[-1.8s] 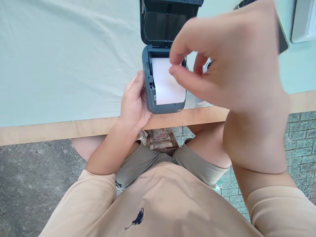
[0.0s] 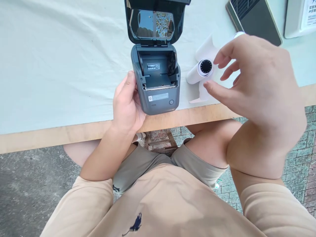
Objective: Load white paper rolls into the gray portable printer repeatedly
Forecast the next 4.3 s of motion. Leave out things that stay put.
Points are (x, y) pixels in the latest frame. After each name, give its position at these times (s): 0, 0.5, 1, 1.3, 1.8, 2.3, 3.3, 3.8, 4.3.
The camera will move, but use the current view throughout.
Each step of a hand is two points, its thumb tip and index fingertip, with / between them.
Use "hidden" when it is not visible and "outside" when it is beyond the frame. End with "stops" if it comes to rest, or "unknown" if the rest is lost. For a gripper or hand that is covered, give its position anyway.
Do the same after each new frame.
gray portable printer: (156, 78) (157, 78) (158, 79) (155, 82) (157, 80) (157, 77) (161, 83) stops
thin white paper roll: (200, 72) (198, 72) (189, 64) (160, 69) (159, 71) (156, 64) (163, 73) (165, 75) hidden
left hand: (130, 68)/(148, 71) (130, 67)/(149, 70) (132, 68)/(151, 69) (134, 68)/(150, 73) (133, 68)/(152, 70) (130, 67)/(148, 71) (161, 101)/(152, 75) (162, 99)/(153, 77) (162, 97)/(154, 74)
right hand: (206, 84)/(209, 67) (199, 80)/(191, 66) (182, 70)/(164, 33) (175, 65)/(134, 37) (182, 73)/(166, 74) (179, 91)/(161, 93) (208, 32)/(195, 21) (220, 27)/(189, 34) (162, 82)/(165, 55)

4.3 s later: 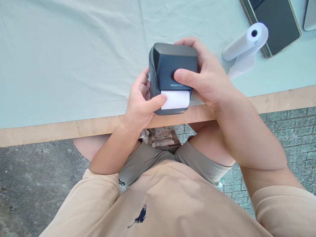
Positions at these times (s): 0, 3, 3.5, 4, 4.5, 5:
right hand: (172, 77)/(174, 49) (184, 70)/(182, 46) (183, 71)/(181, 47) (182, 71)/(181, 47) (186, 69)/(181, 35) (183, 61)/(184, 41)

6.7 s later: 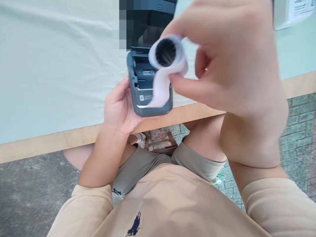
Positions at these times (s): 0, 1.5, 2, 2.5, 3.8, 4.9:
thick white paper roll: hidden hidden (135, 71) (143, 72) (151, 72) (150, 76)
thin white paper roll: (168, 55) (186, 77) stops
left hand: (131, 76)/(150, 74) (130, 71)/(151, 68) (131, 75)/(147, 75) (132, 72)/(149, 73) (130, 70)/(150, 72) (150, 92)/(149, 73)

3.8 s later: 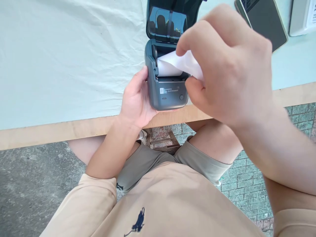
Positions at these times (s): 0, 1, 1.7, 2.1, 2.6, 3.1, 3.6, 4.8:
thick white paper roll: (170, 65) (171, 68) hidden hidden hidden (174, 66) (175, 72) hidden
left hand: (149, 61)/(170, 65) (168, 85)/(167, 66) (163, 67)/(172, 56) (149, 58)/(175, 60) (147, 62)/(165, 64) (147, 62)/(164, 61) (151, 67)/(167, 62) (148, 63)/(169, 61)
right hand: (197, 72)/(181, 61) outside (172, 75)/(176, 51) (177, 67)/(177, 47) (179, 91)/(172, 57) (227, 11)/(226, 22) (184, 76)/(185, 77) unknown

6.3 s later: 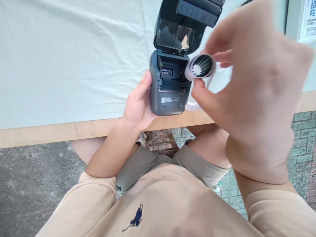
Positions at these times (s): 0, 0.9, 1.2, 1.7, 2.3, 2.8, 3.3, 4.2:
thin white paper roll: (200, 68) (168, 71) (165, 73) (173, 78) hidden hidden hidden (176, 84)
left hand: (152, 71)/(170, 69) (148, 71)/(168, 71) (164, 84)/(165, 68) (172, 96)/(166, 78) (171, 90)/(170, 76) (146, 67)/(171, 74) (150, 68)/(168, 73) (153, 70)/(168, 73)
right hand: (210, 69)/(196, 53) (178, 105)/(173, 85) (172, 107)/(173, 92) (224, 48)/(201, 37) (177, 77)/(182, 54) (172, 90)/(179, 53) (186, 77)/(199, 31) (182, 81)/(187, 86)

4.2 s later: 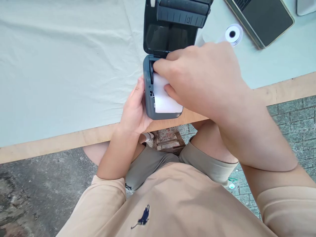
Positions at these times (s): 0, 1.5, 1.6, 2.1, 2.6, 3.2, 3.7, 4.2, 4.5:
gray portable printer: (162, 87) (155, 78) (156, 79) (159, 83) (163, 86) (163, 84) (162, 83) (158, 82) (160, 80)
thick white paper roll: (230, 36) (174, 92) (172, 84) (160, 74) (163, 78) hidden hidden (158, 74) (160, 72)
thin white paper roll: (165, 83) (204, 79) stops
left hand: (141, 72)/(158, 72) (135, 70)/(161, 66) (136, 69)/(160, 67) (135, 73)/(159, 67) (160, 95)/(158, 76) (153, 81)/(158, 72) (135, 73)/(157, 72) (133, 70)/(154, 66) (134, 70)/(153, 67)
right hand: (173, 78)/(178, 83) (174, 105)/(172, 78) (172, 95)/(167, 74) (165, 98)/(167, 93) outside (158, 89)/(165, 59) (167, 101)/(163, 55) (218, 73)/(212, 43) (207, 91)/(207, 65)

